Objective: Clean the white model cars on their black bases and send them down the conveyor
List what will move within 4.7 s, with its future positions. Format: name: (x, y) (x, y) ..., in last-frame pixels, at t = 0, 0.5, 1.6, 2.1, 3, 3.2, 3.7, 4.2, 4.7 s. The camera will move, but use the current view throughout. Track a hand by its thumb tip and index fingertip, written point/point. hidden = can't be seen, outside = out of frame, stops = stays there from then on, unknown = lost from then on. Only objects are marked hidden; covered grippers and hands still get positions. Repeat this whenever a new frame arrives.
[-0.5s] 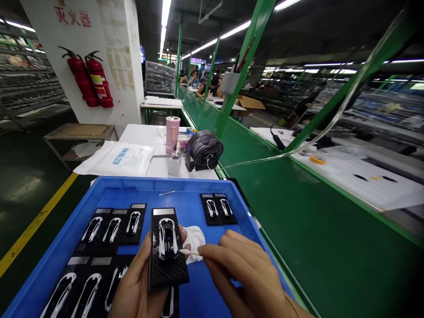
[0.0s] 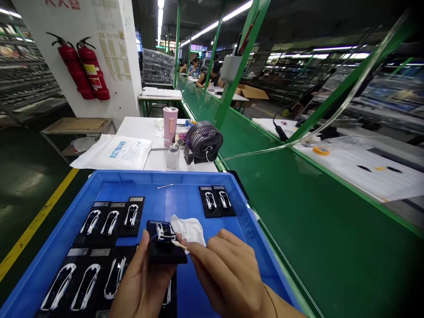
white model car on black base: (165, 240) (165, 242) (149, 240) (139, 237) (146, 232) (151, 236) (155, 242) stops
cotton swab: (183, 246) (176, 244) (186, 151) (176, 143) (152, 232) (158, 240) (164, 246) stops
left hand: (153, 234)/(168, 226) (155, 236)/(163, 226) (137, 237)/(152, 230) (130, 234)/(145, 229) (133, 228)/(152, 221) (136, 233)/(153, 223) (141, 238)/(156, 228) stops
right hand: (198, 253)/(189, 245) (191, 249)/(182, 245) (190, 152)/(193, 153) (176, 145)/(181, 143) (169, 238)/(159, 233) (173, 243)/(164, 239) (179, 250)/(173, 248) (174, 250)/(176, 249) (172, 248)/(178, 248)

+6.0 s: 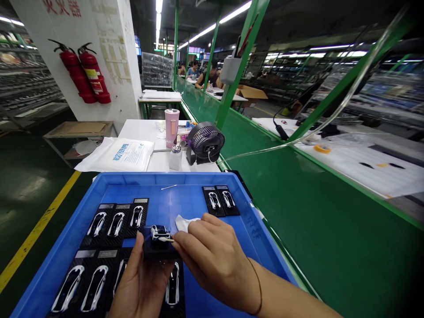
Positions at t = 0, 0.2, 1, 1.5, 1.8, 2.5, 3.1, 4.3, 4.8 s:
white model car on black base: (160, 239) (159, 239) (156, 239) (154, 241) (154, 241) (146, 237) stops
cotton swab: (170, 240) (170, 241) (170, 246) (165, 242) (161, 244) (173, 236) (156, 242) (162, 240) (163, 243)
left hand: (146, 239)/(156, 229) (146, 240)/(156, 229) (145, 241)/(153, 231) (143, 241)/(151, 232) (145, 241)/(153, 233) (133, 237)/(149, 227) (133, 240)/(144, 226) (138, 242)/(148, 232) (138, 243)/(144, 232)
right hand: (179, 242)/(184, 245) (179, 243)/(186, 246) (185, 246)/(182, 246) (173, 246)/(180, 249) (169, 249)/(181, 253) (184, 243)/(184, 241) (168, 244)/(166, 244) (172, 243)/(178, 249) (173, 245)/(175, 245)

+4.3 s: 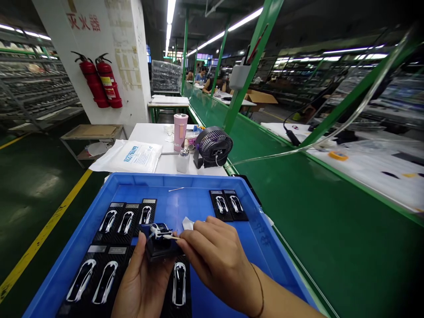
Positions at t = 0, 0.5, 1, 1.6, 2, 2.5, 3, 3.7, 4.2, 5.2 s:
white model car on black base: (159, 238) (159, 237) (158, 238) (159, 238) (160, 238) (158, 238) (161, 240) (161, 244) (164, 244) (129, 239)
cotton swab: (174, 237) (174, 239) (175, 240) (175, 243) (174, 242) (180, 243) (200, 233) (196, 235) (185, 253) (189, 192)
left hand: (149, 239)/(159, 230) (149, 240)/(156, 230) (150, 239)/(155, 229) (149, 240)/(157, 230) (149, 240)/(157, 229) (143, 238)/(160, 225) (148, 239)/(155, 220) (145, 240)/(153, 222) (159, 242)/(163, 229) (111, 234)/(133, 224)
right hand: (183, 240)/(189, 246) (184, 242)/(185, 242) (185, 243)/(186, 243) (186, 243)/(190, 247) (183, 244)/(184, 244) (191, 245)/(195, 251) (204, 239)/(197, 237) (189, 242)/(186, 230) (172, 272)/(186, 272) (188, 191)/(191, 191)

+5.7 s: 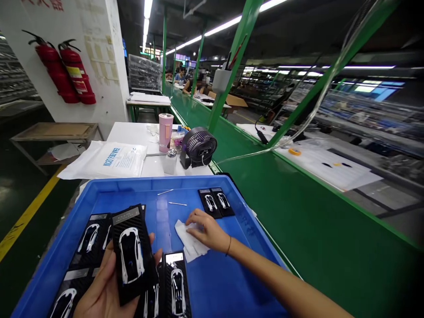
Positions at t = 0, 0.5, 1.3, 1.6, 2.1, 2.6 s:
white model car on black base: (132, 254) (141, 256) (181, 249) (181, 250) (176, 250) (175, 250)
white cleaning cloth: (191, 240) (207, 240) hidden hidden hidden hidden
left hand: (104, 255)/(126, 232) (116, 255)/(131, 234) (166, 256)/(163, 234) (169, 257)/(162, 234) (153, 254)/(159, 233) (159, 256)/(160, 231)
right hand: (188, 230)/(187, 225) (205, 218)/(203, 223) (202, 245)/(185, 236) (206, 254)/(185, 249) (213, 253)/(201, 242) (218, 254)/(206, 249)

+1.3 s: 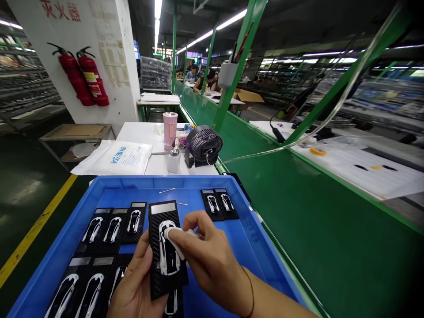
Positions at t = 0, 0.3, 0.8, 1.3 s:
left hand: (152, 253)/(152, 231) (155, 255)/(151, 231) (140, 249)/(147, 230) (144, 252)/(148, 227)
right hand: (185, 245)/(168, 234) (189, 255)/(168, 247) (196, 254)/(180, 242) (201, 256)/(186, 250)

